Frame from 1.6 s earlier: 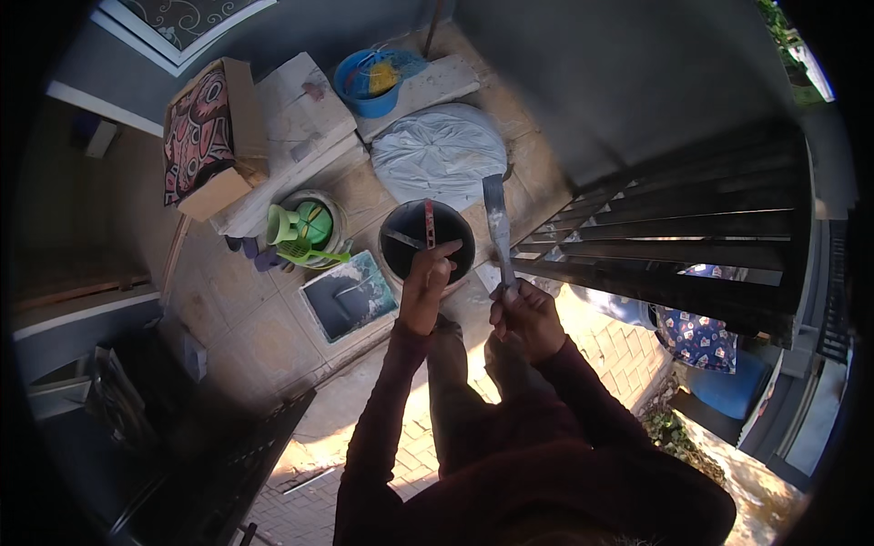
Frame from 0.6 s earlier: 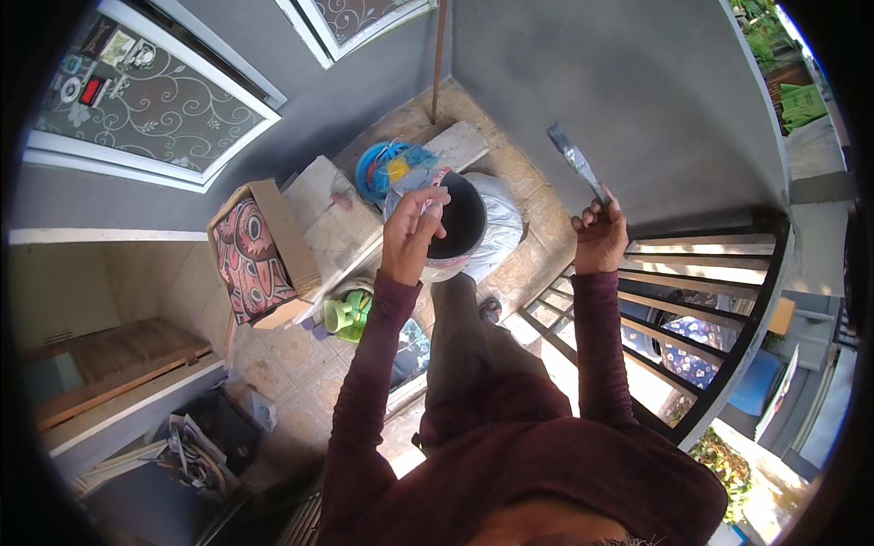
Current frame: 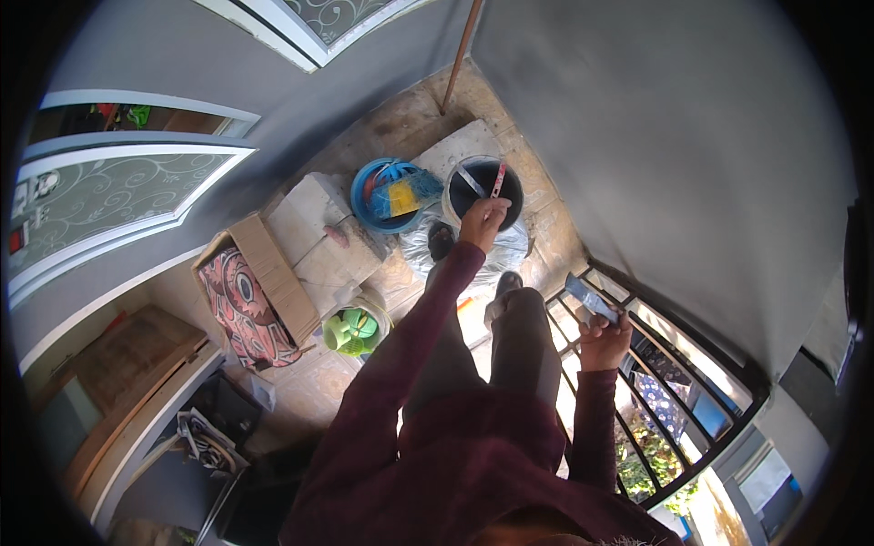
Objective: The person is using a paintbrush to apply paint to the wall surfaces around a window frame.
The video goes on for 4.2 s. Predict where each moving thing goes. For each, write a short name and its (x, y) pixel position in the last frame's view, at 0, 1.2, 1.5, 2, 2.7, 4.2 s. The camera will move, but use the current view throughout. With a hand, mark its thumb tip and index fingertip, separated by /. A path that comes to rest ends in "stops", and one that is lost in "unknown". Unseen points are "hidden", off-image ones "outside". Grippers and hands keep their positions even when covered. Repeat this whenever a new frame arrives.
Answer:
paintbrush with orange-tipped handle: (597, 304) (540, 195) (547, 157) (555, 156) stops
paint bucket with red handle: (483, 195) (464, 152) stops
white window sash with swirl-patterned glass: (107, 205) (107, 205) (107, 205) (143, 191) (131, 181) (180, 167)
left hand: (501, 209)/(507, 202) (443, 138)/(441, 128) (296, 102)/(293, 92) (211, 139)/(209, 147) (200, 122)/(199, 128) (386, 75)/(374, 59)
right hand: (629, 313)/(613, 308) (553, 189)/(543, 186) (552, 160)/(542, 159) (556, 163)/(548, 155) (558, 163)/(549, 153) (564, 168)/(555, 156)

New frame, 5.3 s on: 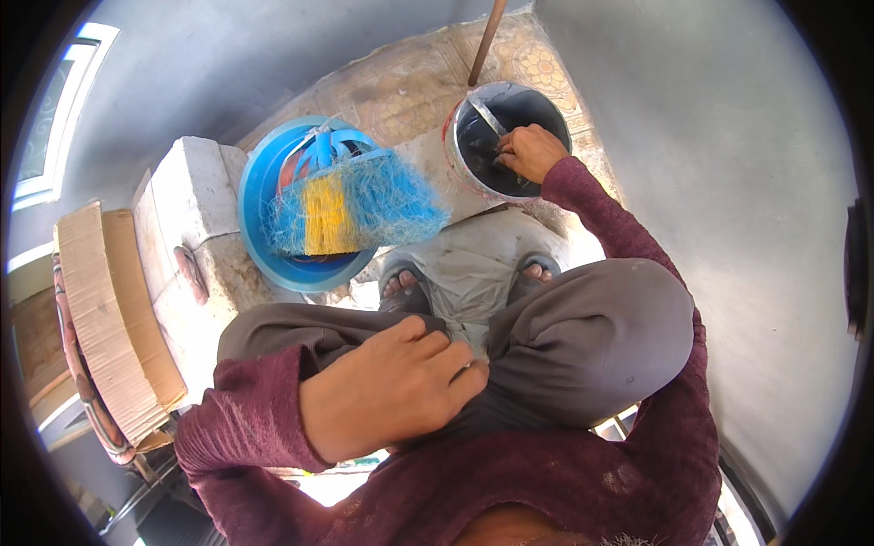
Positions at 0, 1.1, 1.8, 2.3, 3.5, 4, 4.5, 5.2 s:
paintbrush with orange-tipped handle: (507, 154) (600, 154) hidden hidden outside hidden outside outside
left hand: (441, 398)/(482, 364) (438, 320)/(443, 302) (355, 28)/(349, 25) outside (362, 422)/(352, 397) (379, 434)/(368, 412) (389, 452)/(378, 437) (384, 452)/(372, 438)
right hand: (504, 158)/(503, 151) (635, 151)/(620, 165) unknown

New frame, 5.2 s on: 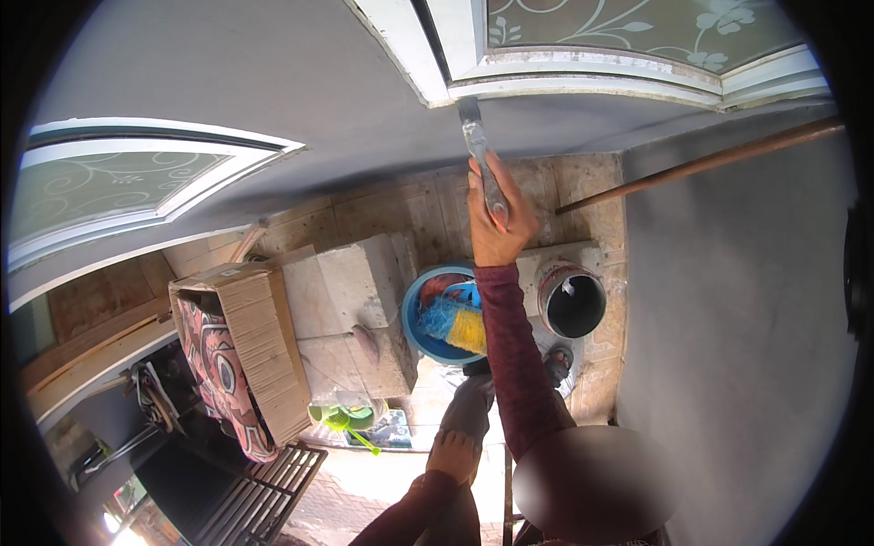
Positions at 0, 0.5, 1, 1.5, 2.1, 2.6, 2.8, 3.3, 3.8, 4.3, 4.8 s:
paintbrush with orange-tipped handle: (481, 156) (485, 157) (479, 155) (497, 152) (520, 150) (497, 150) (490, 151) (471, 154) (468, 153) (463, 152) (474, 140)
right hand: (473, 176)/(491, 152) (476, 175)/(494, 151) (473, 172)/(486, 151) (494, 171)/(506, 149) (511, 163)/(527, 149) (491, 165)/(506, 147) (483, 166)/(498, 147) (469, 169)/(480, 151) (469, 168)/(480, 148) (463, 164)/(470, 143) (488, 146)/(488, 132)

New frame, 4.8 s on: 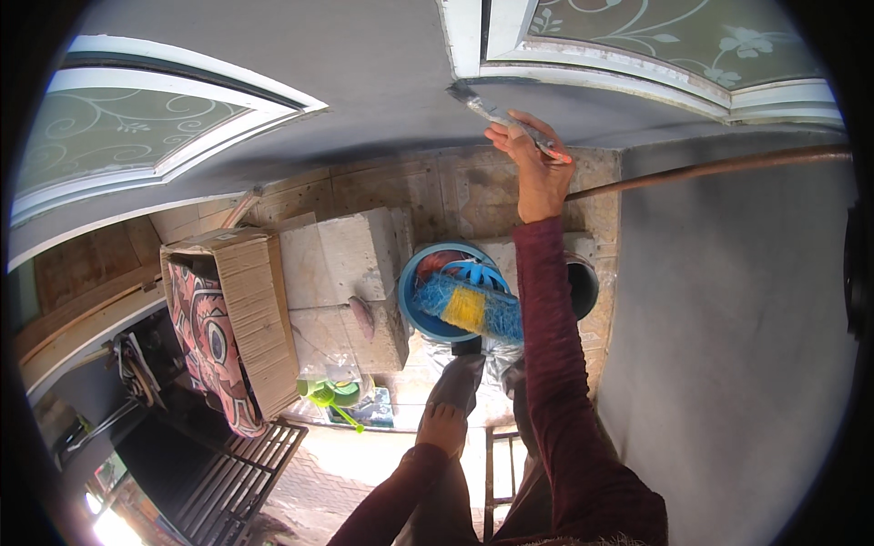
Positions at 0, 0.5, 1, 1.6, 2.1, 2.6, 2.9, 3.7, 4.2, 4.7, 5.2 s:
paintbrush with orange-tipped handle: (500, 119) (504, 122) (487, 139) (475, 133) (474, 127) (492, 143) (488, 135) (477, 131) (500, 128) (534, 127) (552, 129)
right hand: (514, 126)/(513, 112) (504, 134)/(514, 120) (481, 153)/(500, 136) (465, 150)/(485, 134) (464, 135)/(483, 123) (485, 156)/(499, 137) (489, 174)/(482, 141) (479, 174)/(468, 138) (502, 172)/(493, 136) (536, 177)/(528, 130) (553, 178)/(549, 130)

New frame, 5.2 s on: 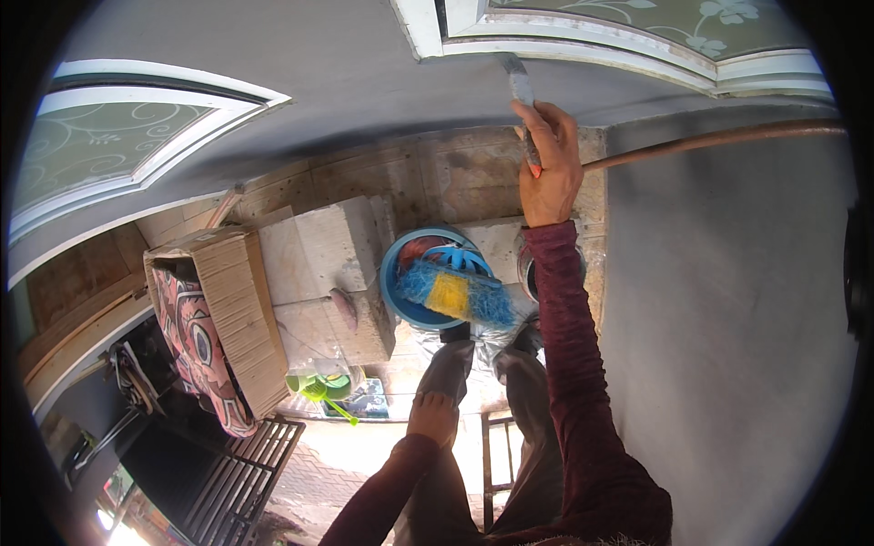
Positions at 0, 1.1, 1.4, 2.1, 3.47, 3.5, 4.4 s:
paintbrush with orange-tipped handle: (524, 104) (539, 103) (549, 100) (562, 102) (556, 251) (555, 249) (475, 108)
left hand: (455, 409)/(449, 403) (456, 409)/(452, 402) (457, 408)/(453, 403) (458, 408)/(453, 403) (458, 402)/(462, 384) (458, 399)/(462, 381) (521, 354)/(522, 348)
right hand: (529, 155)/(519, 105) (541, 152)/(534, 106) (553, 154)/(545, 106) (562, 151)/(559, 104) (564, 272)/(559, 257) (564, 270)/(560, 255) (481, 120)/(472, 102)

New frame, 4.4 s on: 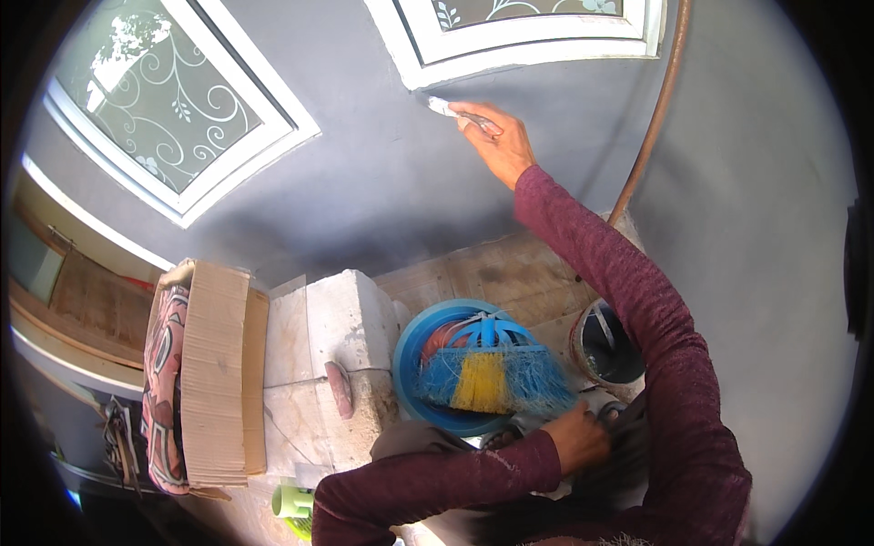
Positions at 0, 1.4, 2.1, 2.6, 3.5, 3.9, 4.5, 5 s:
paintbrush with orange-tipped handle: (455, 112) (473, 106) (541, 91) (536, 88) (635, 158) (614, 335) (601, 345) (614, 340)
left hand: (593, 446)/(593, 437) (589, 428)/(593, 420) (590, 427)/(596, 419) (588, 428)/(595, 419) (591, 459)/(591, 453) (587, 465)/(584, 461) (572, 528)/(574, 520) (570, 522)/(569, 514)
right hand: (463, 122)/(451, 108) (481, 116)/(472, 104) (549, 96)/(541, 86) (544, 91)/(534, 83) (655, 136)/(651, 145) (620, 334)/(616, 332) (605, 349)/(602, 344) (621, 343)/(618, 339)

